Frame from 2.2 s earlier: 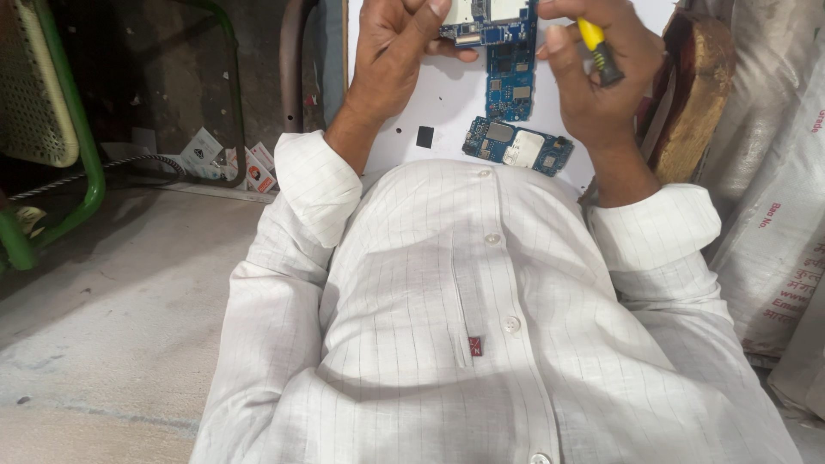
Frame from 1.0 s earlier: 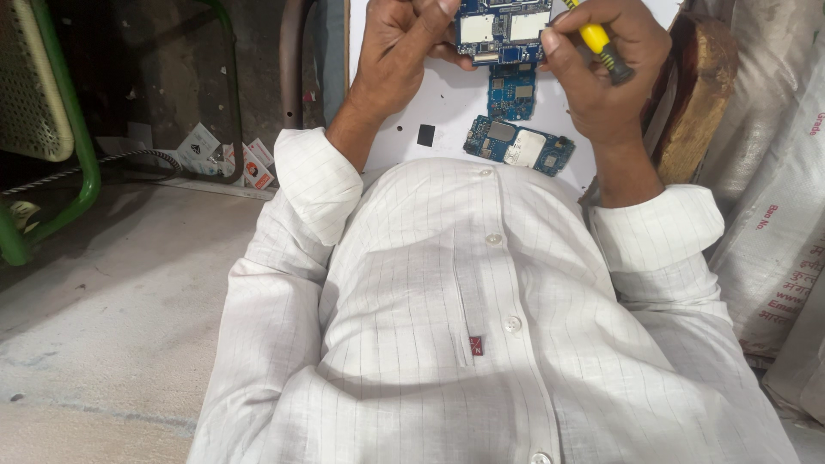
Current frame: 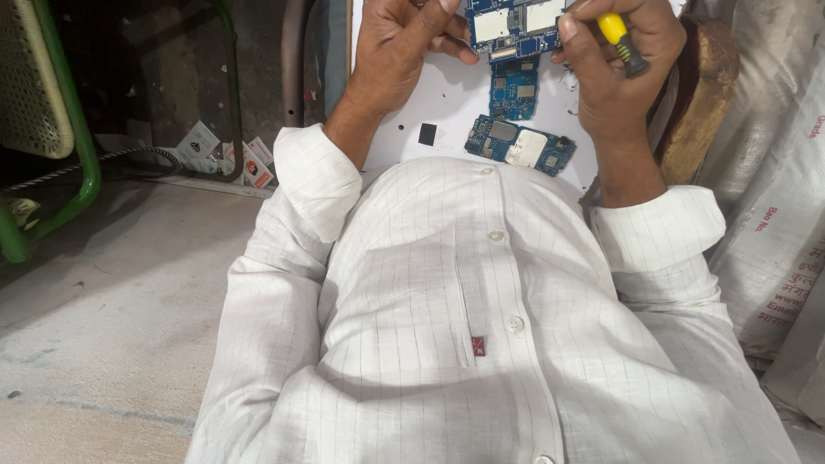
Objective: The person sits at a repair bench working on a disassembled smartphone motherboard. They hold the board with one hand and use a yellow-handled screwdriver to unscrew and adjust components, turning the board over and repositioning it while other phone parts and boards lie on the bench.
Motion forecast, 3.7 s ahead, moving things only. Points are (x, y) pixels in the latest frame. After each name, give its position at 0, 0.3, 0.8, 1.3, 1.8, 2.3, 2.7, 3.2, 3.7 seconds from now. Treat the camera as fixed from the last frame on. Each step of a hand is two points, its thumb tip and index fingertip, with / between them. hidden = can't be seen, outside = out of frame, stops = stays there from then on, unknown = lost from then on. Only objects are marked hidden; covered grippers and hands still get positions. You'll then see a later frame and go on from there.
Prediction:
blue L-shaped phone motherboard: (516, 18) (513, 17) (519, 21) (523, 15) outside outside outside outside outside
yellow-handled screwdriver: (611, 27) (608, 27) (614, 25) (616, 24) (597, 11) (590, 15) (592, 10) (591, 11) (591, 17)
left hand: (449, 1)/outside (447, 2)/(462, 4) (458, 19)/(470, 15) (464, 24)/(471, 3) (469, 2)/outside (462, 13)/outside outside outside outside/(469, 3)
right hand: (569, 17)/(577, 19) (562, 24)/(578, 22) (568, 19)/(578, 15) (572, 18)/(584, 20) (558, 15)/(573, 7) (547, 24)/(565, 10) stops

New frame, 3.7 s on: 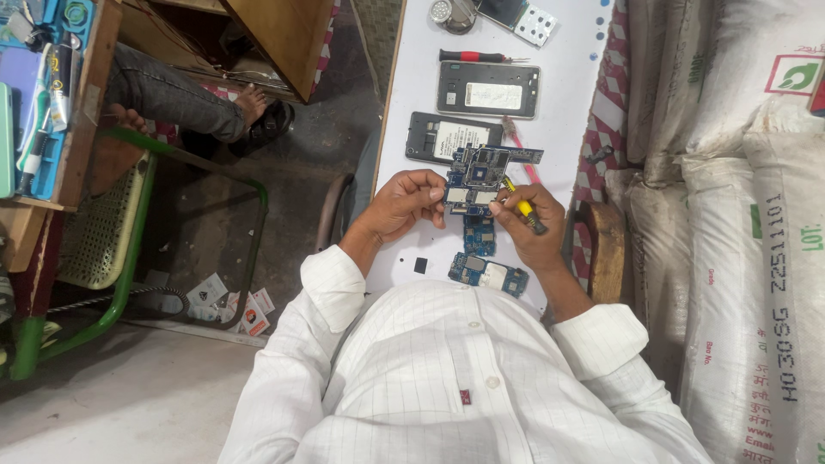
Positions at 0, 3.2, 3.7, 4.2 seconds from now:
right hand: (493, 207)/(506, 199) (502, 202)/(517, 197) (509, 202)/(525, 197) (502, 206)/(516, 199)

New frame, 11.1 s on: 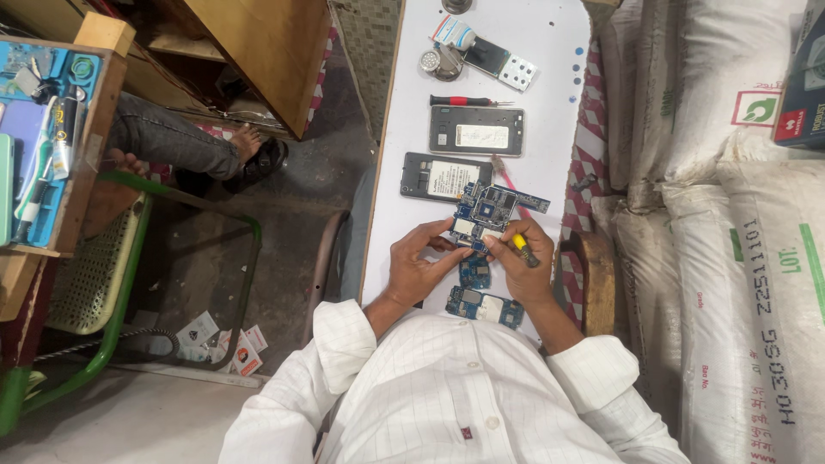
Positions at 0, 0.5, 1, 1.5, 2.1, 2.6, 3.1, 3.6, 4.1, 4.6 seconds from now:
blue L-shaped phone motherboard: (486, 213) (486, 211) (485, 211) (484, 213) (485, 212) (465, 230) (470, 223) (475, 220) (477, 217) (476, 224)
left hand: (465, 254)/(453, 220) (467, 254)/(450, 221) (467, 254)/(450, 222) (467, 256)/(450, 222) (469, 256)/(451, 225) (457, 239)/(442, 197) (477, 271)/(441, 194) (474, 275)/(446, 195) (471, 267)/(447, 198) (469, 270)/(445, 209)
right hand: (488, 238)/(501, 233) (489, 238)/(502, 236) (487, 238)/(500, 233) (489, 239)/(502, 236) (489, 237)/(502, 234) (476, 252)/(489, 247) (487, 241)/(498, 239) (494, 236)/(507, 235) (500, 234)/(512, 233) (497, 242)/(510, 238)

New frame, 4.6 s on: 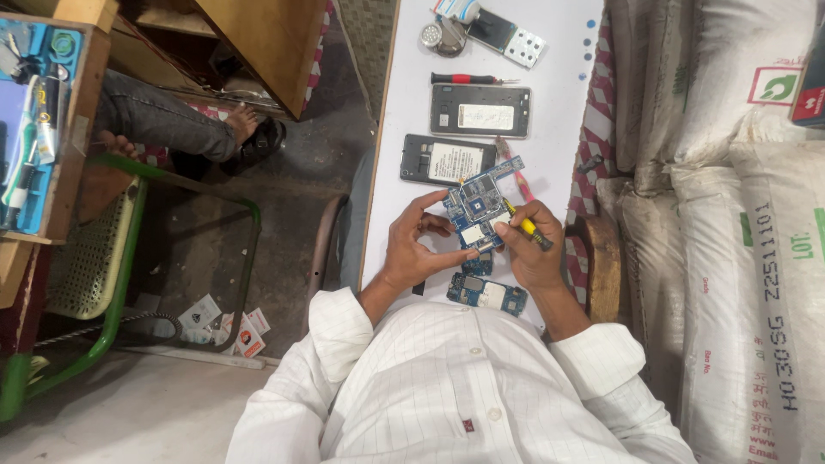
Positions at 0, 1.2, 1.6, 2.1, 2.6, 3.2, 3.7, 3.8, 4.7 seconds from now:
blue L-shaped phone motherboard: (478, 208) (464, 199) (457, 192) (464, 199) (466, 201) (460, 207) (440, 195) (440, 196) (445, 203)
yellow-handled screwdriver: (526, 224) (514, 230) (532, 244) (508, 242) (509, 244) (498, 259) (522, 236) (523, 236) (511, 235)
left hand: (472, 255)/(447, 192) (443, 222)/(430, 176) (441, 215)/(427, 182) (447, 220)/(435, 187) (449, 225)/(441, 193) (454, 227)/(445, 202) (427, 211)/(426, 195) (422, 210)/(426, 194) (424, 211)/(434, 200)
right hand: (500, 226)/(513, 221) (491, 233)/(496, 214) (518, 242)/(514, 221) (492, 237)/(495, 220) (493, 236)/(494, 221) (481, 249)/(484, 236) (512, 238)/(512, 218) (512, 235)/(516, 218) (500, 234)/(503, 215)

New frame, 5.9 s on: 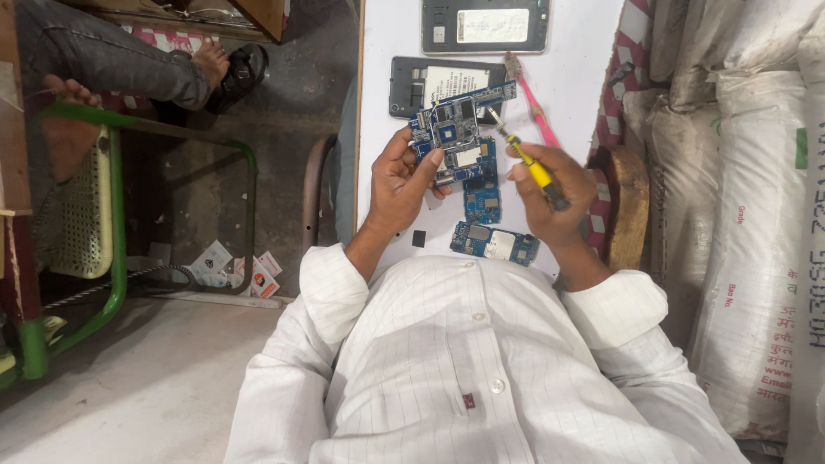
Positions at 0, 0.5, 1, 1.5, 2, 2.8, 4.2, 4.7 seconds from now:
blue L-shaped phone motherboard: (450, 134) (467, 146) (457, 133) (456, 129) (446, 122) (453, 133) (466, 123) (468, 121)
yellow-handled screwdriver: (535, 169) (506, 182) (502, 188) (522, 178) (571, 168) (511, 181) (516, 178) (521, 175)
left hand: (438, 154)/(437, 127) (451, 164)/(453, 137) (425, 148)/(442, 124) (433, 154)/(439, 123) (423, 148)/(428, 120) (447, 171)/(434, 126) (424, 146)/(434, 116) (426, 147)/(442, 130)
right hand: (519, 168)/(525, 146) (492, 187)/(495, 160) (490, 191)/(488, 170) (506, 175)/(498, 171) (549, 159)/(543, 155) (488, 183)/(492, 172) (491, 181)/(497, 171) (496, 175)/(503, 168)

